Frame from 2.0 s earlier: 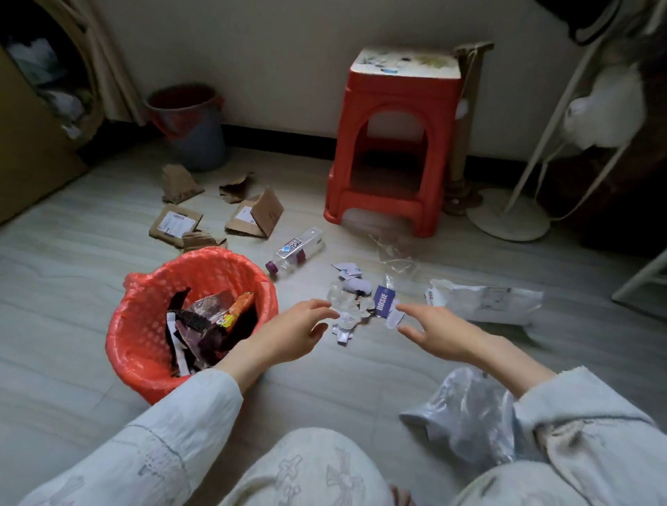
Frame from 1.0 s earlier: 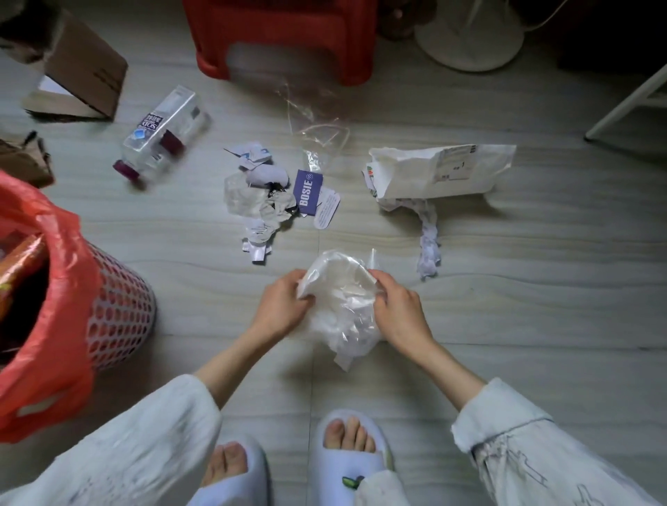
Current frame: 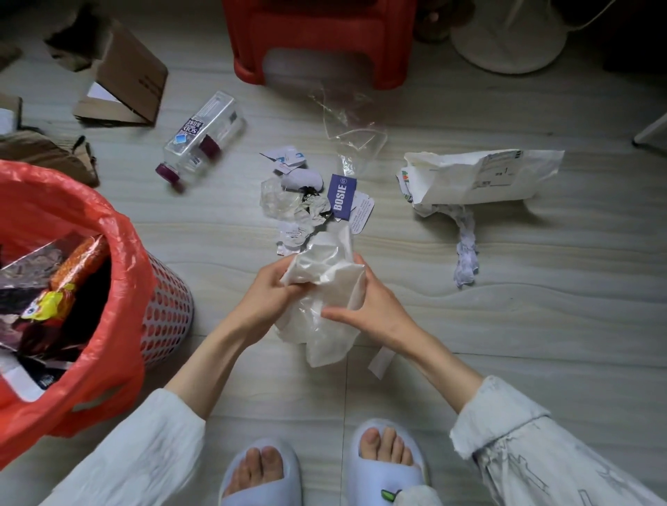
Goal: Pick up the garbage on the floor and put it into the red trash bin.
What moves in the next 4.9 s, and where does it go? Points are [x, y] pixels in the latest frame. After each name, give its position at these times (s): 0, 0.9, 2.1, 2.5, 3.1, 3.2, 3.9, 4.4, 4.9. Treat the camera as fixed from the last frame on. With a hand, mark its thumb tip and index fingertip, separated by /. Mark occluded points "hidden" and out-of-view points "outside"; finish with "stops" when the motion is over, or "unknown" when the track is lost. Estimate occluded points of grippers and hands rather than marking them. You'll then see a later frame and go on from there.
translucent white plastic bag: [323, 295] [316, 294] [334, 310] [304, 316] [308, 316] [309, 313] [319, 325] [236, 271] outside
small white paper slip: [381, 362] [381, 362] [381, 362] [381, 362] [381, 362] [381, 362] [353, 338] hidden hidden
left hand: [314, 290]/[324, 270] [287, 281]/[293, 277] [331, 317]/[334, 272] [304, 323]/[302, 292] [286, 380]/[312, 297] [295, 369]/[318, 291] [291, 359]/[315, 333] [235, 295]/[256, 256] outside
right hand: [318, 308]/[350, 248] [325, 296]/[332, 285] [335, 300]/[339, 289] [310, 347]/[306, 310] [334, 339]/[308, 311] [337, 341]/[312, 321] [394, 359]/[394, 358] [319, 214]/[312, 221] [45, 221]/[54, 219]

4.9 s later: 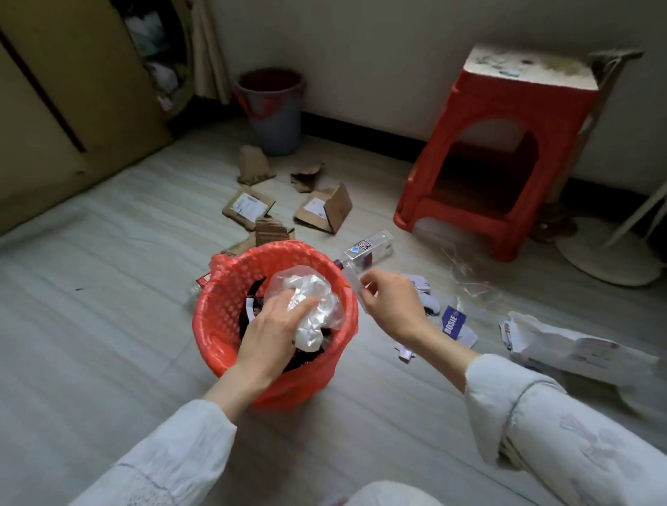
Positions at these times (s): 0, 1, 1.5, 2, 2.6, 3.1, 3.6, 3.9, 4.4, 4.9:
translucent white plastic bag: [310, 305] [296, 335] [300, 337] [297, 337] [298, 331] stops
crumpled lilac-white tissue strip: [555, 398] [555, 398] [555, 398] [555, 398] [555, 398] [555, 398] [535, 379] [476, 384] [457, 381] [436, 357]
bunch of crumpled white paper scraps: [405, 353] [405, 353] [405, 353] [405, 353] [405, 353] [405, 353] [415, 342] [411, 349] [414, 363] [407, 379]
left hand: [276, 332]/[315, 295] [307, 357]/[308, 320] [316, 356]/[315, 326] [320, 357]/[317, 327] [336, 296]/[348, 280] [412, 355]/[423, 334] [394, 385]/[411, 363] [400, 390]/[413, 371] [409, 392]/[418, 350] [399, 387]/[395, 393]
right hand: [363, 285]/[359, 284] [327, 325]/[333, 331] [336, 316]/[336, 284] [337, 320]/[336, 286] [391, 319]/[385, 290] [477, 367]/[474, 353] [520, 414]/[528, 393] [472, 442]/[467, 421] [471, 434]/[469, 416] [442, 356]/[436, 352]

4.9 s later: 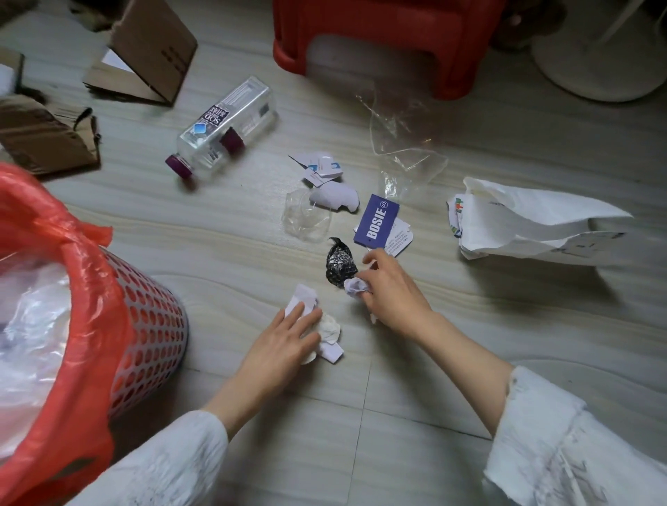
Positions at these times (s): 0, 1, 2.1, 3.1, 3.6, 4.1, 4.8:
crumpled lilac-white tissue strip: [356, 286] [375, 336] [402, 335] hidden hidden hidden hidden
bunch of crumpled white paper scraps: [318, 327] [315, 330] [309, 288] outside outside hidden hidden
crumpled black wrapper: [340, 264] [378, 311] [402, 279] outside outside outside hidden
left hand: [303, 347]/[301, 352] [289, 359]/[308, 343] [292, 308]/[306, 293] outside outside [80, 369]/[51, 304] outside
right hand: [363, 283]/[356, 275] [387, 352]/[385, 347] [410, 309]/[402, 306] outside outside outside/[11, 224] outside

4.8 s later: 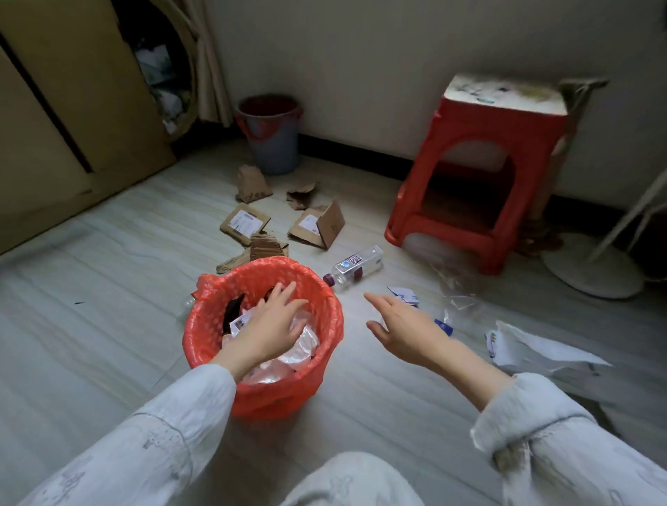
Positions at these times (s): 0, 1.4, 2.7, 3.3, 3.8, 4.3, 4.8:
small clear plastic cup: hidden [400, 342] [394, 376] [389, 376] [390, 379] [397, 364] [377, 300]
blue BOSIE tag: [444, 328] [438, 339] [435, 370] [434, 375] [436, 370] [431, 351] [413, 293]
white oval tag: hidden hidden [433, 395] hidden hidden hidden [443, 360]
left hand: [306, 317]/[308, 297] [403, 349]/[400, 328] [395, 390]/[396, 357] [388, 391]/[390, 361] [389, 393]/[392, 362] [398, 375]/[397, 345] [378, 315]/[371, 276]
right hand: [367, 318]/[364, 289] [442, 363]/[445, 345] [442, 384]/[429, 346] [439, 382]/[439, 379] [442, 378]/[442, 381] [453, 360]/[443, 350] [425, 288]/[422, 292]

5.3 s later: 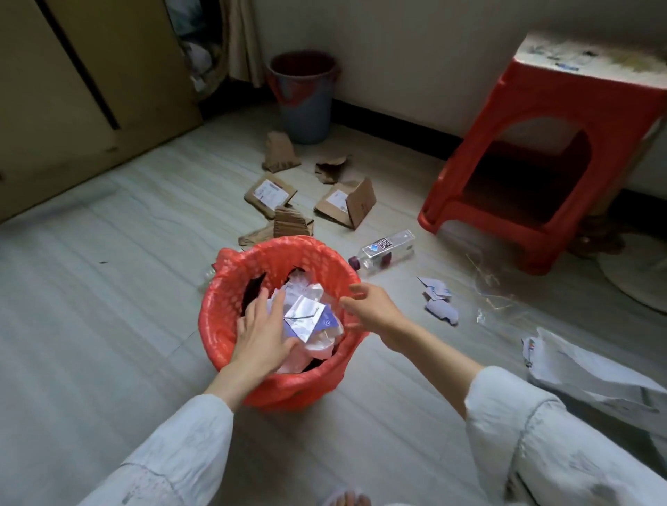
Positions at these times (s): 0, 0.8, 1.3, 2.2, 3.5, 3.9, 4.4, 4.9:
white oval tag: [472, 364] [472, 364] [458, 358] [425, 305] [425, 314] [455, 305] [393, 260] hidden
rounded lilac paper piece: [442, 311] [442, 311] [446, 311] [428, 360] [427, 372] [432, 351] [339, 290] [282, 314]
white paper scraps with blue print: [435, 289] [435, 289] [435, 289] [407, 321] [419, 335] [452, 329] [386, 287] [347, 304]
left hand: [299, 332]/[280, 284] [449, 347]/[455, 332] [431, 325]/[450, 305] [421, 351]/[429, 349] [427, 364]/[421, 364] [430, 366]/[427, 342] [353, 303]/[332, 285] [354, 311]/[352, 281]
right hand: [338, 300]/[345, 288] [526, 354]/[514, 348] [466, 362]/[470, 350] [425, 319]/[432, 318] [437, 333]/[440, 327] [469, 324]/[463, 322] [405, 289]/[406, 286] [412, 299]/[409, 301]

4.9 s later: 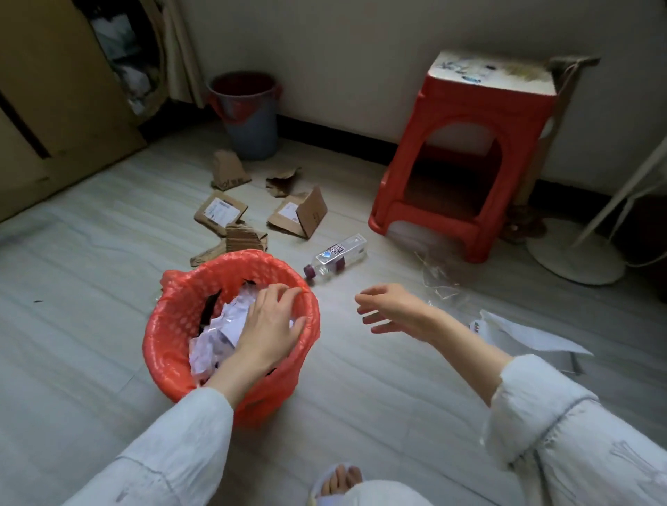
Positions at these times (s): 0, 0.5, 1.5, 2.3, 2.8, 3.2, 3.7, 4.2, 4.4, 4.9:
white paper scraps with blue print: [309, 310] [279, 333] stops
white paper mailer bag: [529, 342] [531, 346] [461, 405] [448, 412] [445, 406] [449, 401] [465, 356] [399, 277] [353, 271] [248, 256]
left hand: [302, 316]/[298, 287] [440, 357]/[444, 339] [425, 382]/[420, 389] [410, 431]/[435, 385] [416, 411]/[441, 398] [432, 393]/[442, 392] [450, 353]/[458, 342] [402, 274]/[391, 288] [339, 232]/[362, 275] [224, 246]/[218, 263]
right hand: [353, 297]/[352, 300] [518, 373]/[518, 342] [457, 433]/[470, 374] [456, 416]/[468, 388] [477, 388]/[475, 381] [467, 397]/[475, 376] [515, 394]/[500, 374] [431, 268]/[437, 268] [364, 263]/[360, 239] [281, 326]/[266, 291]

